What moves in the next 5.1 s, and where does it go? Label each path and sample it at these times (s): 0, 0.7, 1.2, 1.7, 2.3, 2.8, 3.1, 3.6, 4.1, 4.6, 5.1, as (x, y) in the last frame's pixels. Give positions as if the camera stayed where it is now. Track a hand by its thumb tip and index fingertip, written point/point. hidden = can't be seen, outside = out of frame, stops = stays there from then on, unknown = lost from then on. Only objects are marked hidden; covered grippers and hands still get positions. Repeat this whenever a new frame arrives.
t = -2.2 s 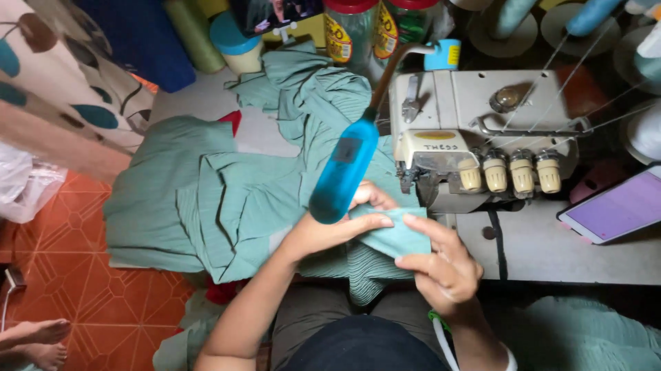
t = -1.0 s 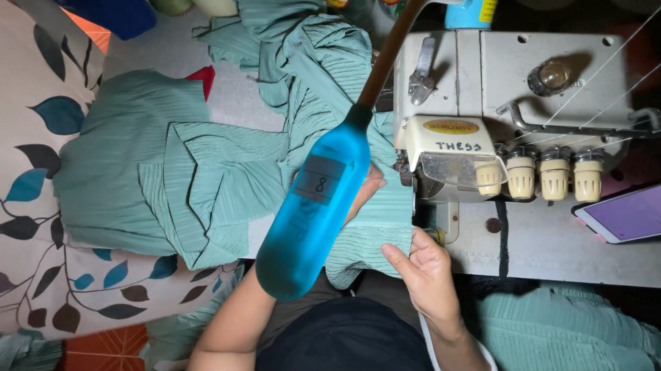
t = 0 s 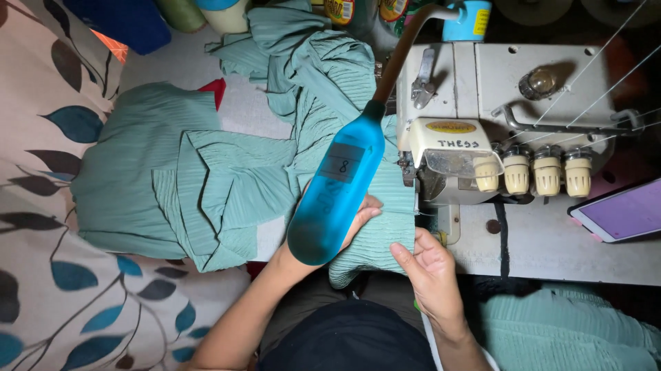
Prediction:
mint green pleated garment: (380, 196) (382, 177) (313, 169) (384, 219) (337, 148) (329, 147) (323, 152) (313, 161) (304, 156) (318, 152) (306, 140)
left hand: (378, 205)/(368, 218) (395, 204)/(404, 199) (389, 200)/(405, 192) (351, 134)/(377, 111) (368, 70)/(373, 51) (232, 225)/(223, 201) (209, 211)/(205, 220) (187, 230)/(198, 219) (181, 223)/(173, 226) (302, 219)/(308, 182) (365, 244)/(387, 243)
right hand: (393, 247)/(392, 226) (393, 252)/(391, 239) (394, 253)/(393, 239) (393, 258)/(418, 228) (397, 225)/(402, 203) (309, 303)/(302, 295) (270, 268)/(260, 256) (254, 287)/(268, 257) (328, 333)/(330, 323) (388, 245)/(379, 251) (413, 268)/(407, 274)

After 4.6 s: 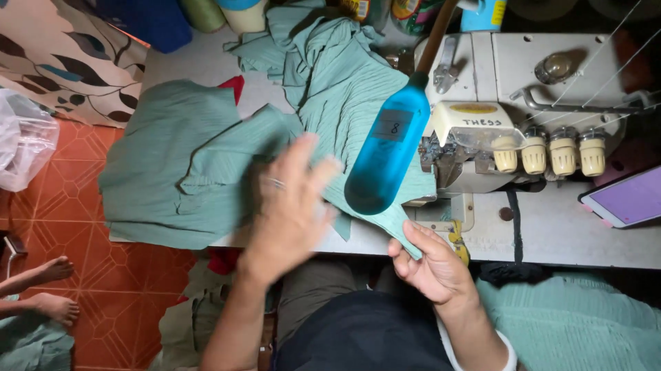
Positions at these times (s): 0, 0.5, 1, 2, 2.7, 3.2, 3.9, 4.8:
mint green pleated garment: (336, 139) (326, 123) (328, 102) (337, 113) (346, 99) (344, 97) (340, 94) (337, 105)
left hand: (324, 201)/(331, 163) (391, 215)/(411, 215) (424, 167)/(412, 162) (413, 176)/(396, 188) (424, 160)/(435, 154) (430, 154)/(427, 151) (392, 142)/(412, 137) (260, 43)/(246, 17)
right hand: (405, 227)/(396, 233) (431, 245)/(427, 250) (461, 228)/(452, 226) (458, 202)/(432, 185) (453, 198)/(434, 178) (450, 200)/(434, 180) (453, 191)/(432, 169) (397, 257)/(378, 251)

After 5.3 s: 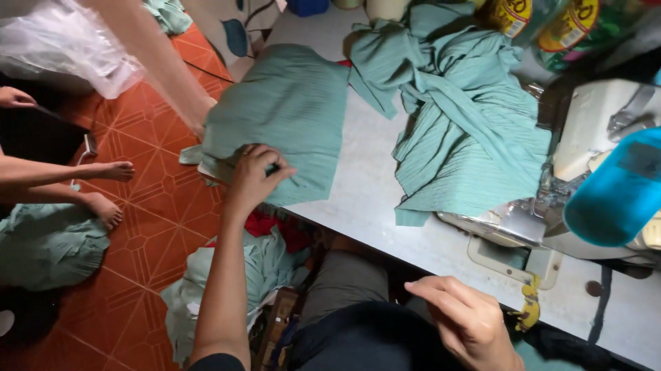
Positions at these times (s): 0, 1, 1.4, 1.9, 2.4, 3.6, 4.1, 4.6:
mint green pleated fabric panel: (279, 124) (397, 264) (446, 236) (455, 213) (469, 225) stops
mint green pleated fabric panel: outside outside outside outside outside outside (403, 244) (415, 247)
left hand: (294, 170)/(282, 170) (407, 207)/(409, 199) (496, 177)/(449, 169) (488, 153)/(462, 140) (459, 153)/(451, 154) (357, 293)/(365, 305) (388, 265)/(380, 262) (372, 237)/(386, 240)
right hand: (434, 298)/(410, 287) (468, 311)/(447, 307) (481, 279)/(457, 282) (528, 370)/(524, 353) outside outside (431, 300)/(441, 307) (457, 279)/(451, 280)

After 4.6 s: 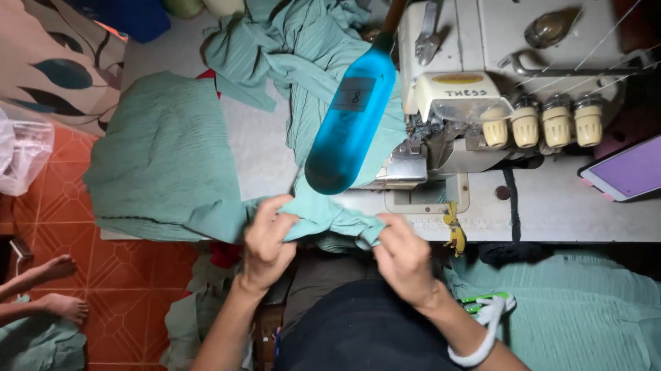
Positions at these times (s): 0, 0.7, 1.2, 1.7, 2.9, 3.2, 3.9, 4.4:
mint green pleated fabric panel: (377, 149) (372, 167) (379, 161) (375, 159) (377, 215) (376, 225) (382, 229) (380, 230)
mint green pleated fabric panel: (320, 218) (304, 221) (340, 203) (252, 207) (350, 156) (371, 164) (368, 140) (361, 144)
left hand: (289, 225)/(300, 222) (261, 235)/(276, 227) (342, 169)/(367, 138) (119, 160)/(134, 161) (390, 129)/(381, 130) (390, 142)/(383, 133) (404, 187)/(405, 160) (395, 151)/(389, 155)
right hand: (376, 231)/(371, 233) (402, 201)/(385, 199) (403, 185)/(394, 187) (415, 216)/(411, 203) (394, 196)/(390, 188) (398, 207)/(394, 188) (399, 195)/(394, 182) (402, 199)/(399, 185)

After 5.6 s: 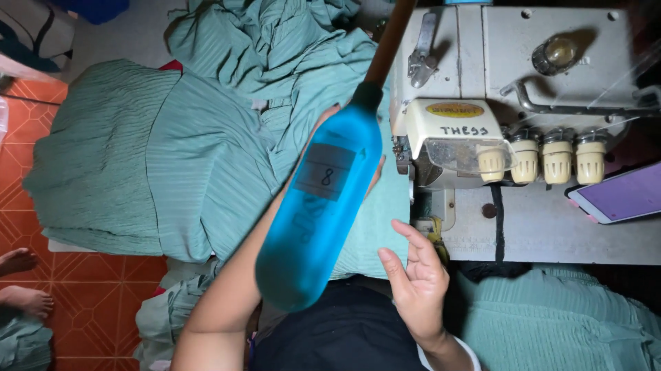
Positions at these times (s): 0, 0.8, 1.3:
mint green pleated fabric panel: (372, 232) (314, 155) (327, 172)
mint green pleated fabric panel: (356, 201) (314, 125) (261, 154)
left hand: (376, 171)/(369, 124) (332, 56)/(339, 31) (241, 232)/(225, 215)
right hand: (384, 254)/(397, 226) (386, 236)/(380, 226) (262, 286)/(264, 287)

